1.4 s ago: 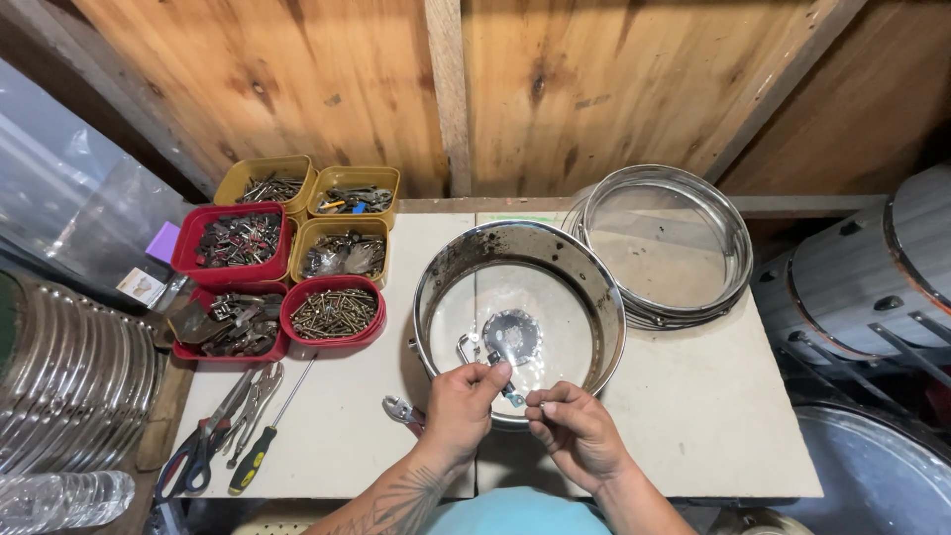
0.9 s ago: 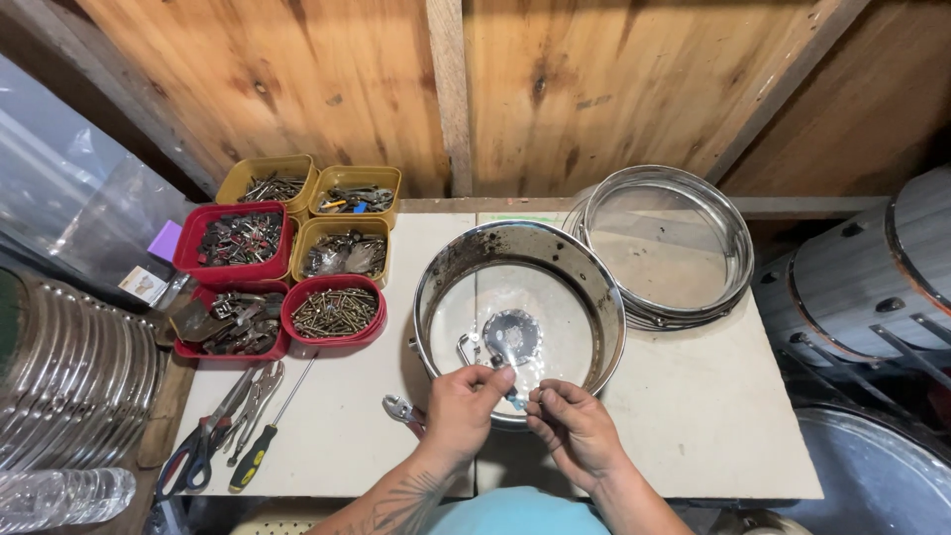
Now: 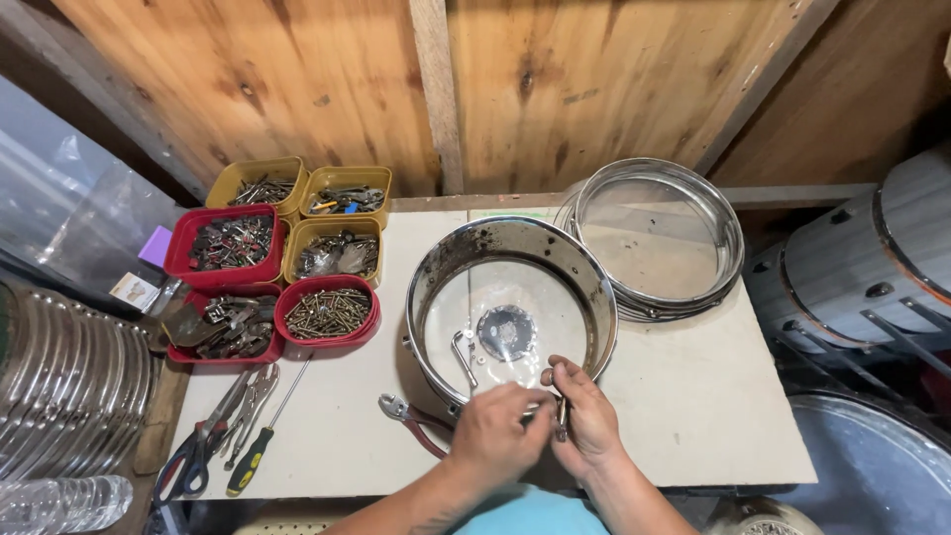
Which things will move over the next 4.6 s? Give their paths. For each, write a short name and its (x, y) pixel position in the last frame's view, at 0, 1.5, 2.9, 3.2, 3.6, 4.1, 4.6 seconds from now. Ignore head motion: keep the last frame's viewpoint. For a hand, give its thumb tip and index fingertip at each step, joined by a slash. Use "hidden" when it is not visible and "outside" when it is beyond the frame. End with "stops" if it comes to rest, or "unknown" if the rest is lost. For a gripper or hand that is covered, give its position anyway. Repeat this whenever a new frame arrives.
small chrome drum hardware part: (559, 410) (518, 385) (537, 395) (536, 396) (534, 397) (530, 399) (524, 396)
left hand: (551, 407)/(552, 397) (511, 391)/(512, 385) (540, 417)/(539, 412) (538, 418)/(537, 417) (541, 423)/(539, 414) (534, 416)/(523, 430) (534, 412)/(519, 424)
right hand: (559, 367)/(554, 360) (532, 384)/(534, 379) (534, 372)/(535, 366) (534, 373)/(535, 369) (536, 371)/(538, 370) (527, 376)/(527, 373) (524, 373)/(524, 370)

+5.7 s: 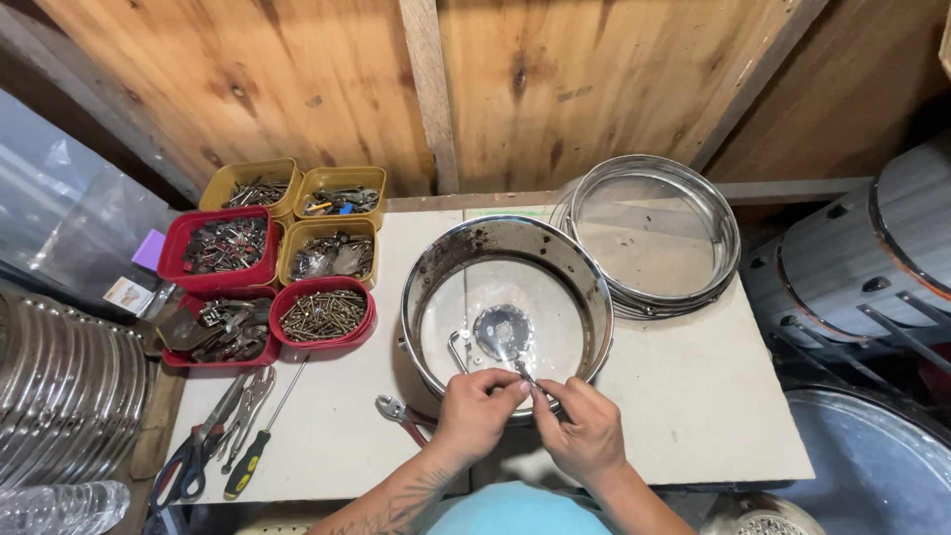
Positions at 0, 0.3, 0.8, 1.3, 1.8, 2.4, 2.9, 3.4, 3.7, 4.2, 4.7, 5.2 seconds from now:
small chrome drum hardware part: (533, 386) (532, 385) (528, 391) (525, 394) (528, 399) (528, 397) (533, 400) (529, 401) (542, 402) (539, 404) (533, 405) (524, 407)
left hand: (526, 385)/(524, 386) (522, 387)/(522, 387) (518, 392)/(520, 396) (523, 402)/(520, 413) (523, 403)/(529, 396) (522, 402)/(534, 401) (530, 409)/(527, 402) (532, 413)/(533, 401) (494, 411)/(510, 397) (470, 385)/(484, 367) (513, 412)/(509, 393) (525, 414)/(517, 398)
right hand: (534, 392)/(537, 383) (535, 393)/(538, 383) (530, 403)/(529, 385) (532, 402)/(524, 395) (534, 410)/(534, 388) (536, 412)/(540, 386) (535, 416)/(536, 405) (539, 415)/(536, 406) (547, 412)/(549, 399) (545, 415)/(548, 404) (540, 418)/(540, 404) (537, 416)/(531, 401)

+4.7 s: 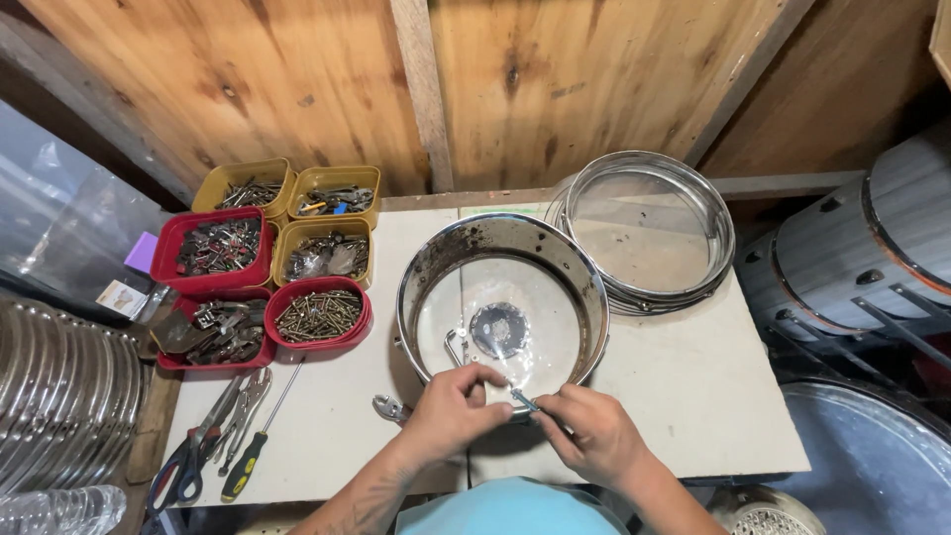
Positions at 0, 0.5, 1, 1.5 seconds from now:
small chrome drum hardware part: (529, 403) (520, 405) (503, 370) (532, 391)
left hand: (509, 409)/(505, 391) (521, 412)/(513, 395) (504, 377)/(496, 362) (533, 399)/(528, 386)
right hand: (536, 416)/(536, 402) (533, 413)/(527, 399) (571, 357)/(554, 346) (566, 353)/(514, 344)

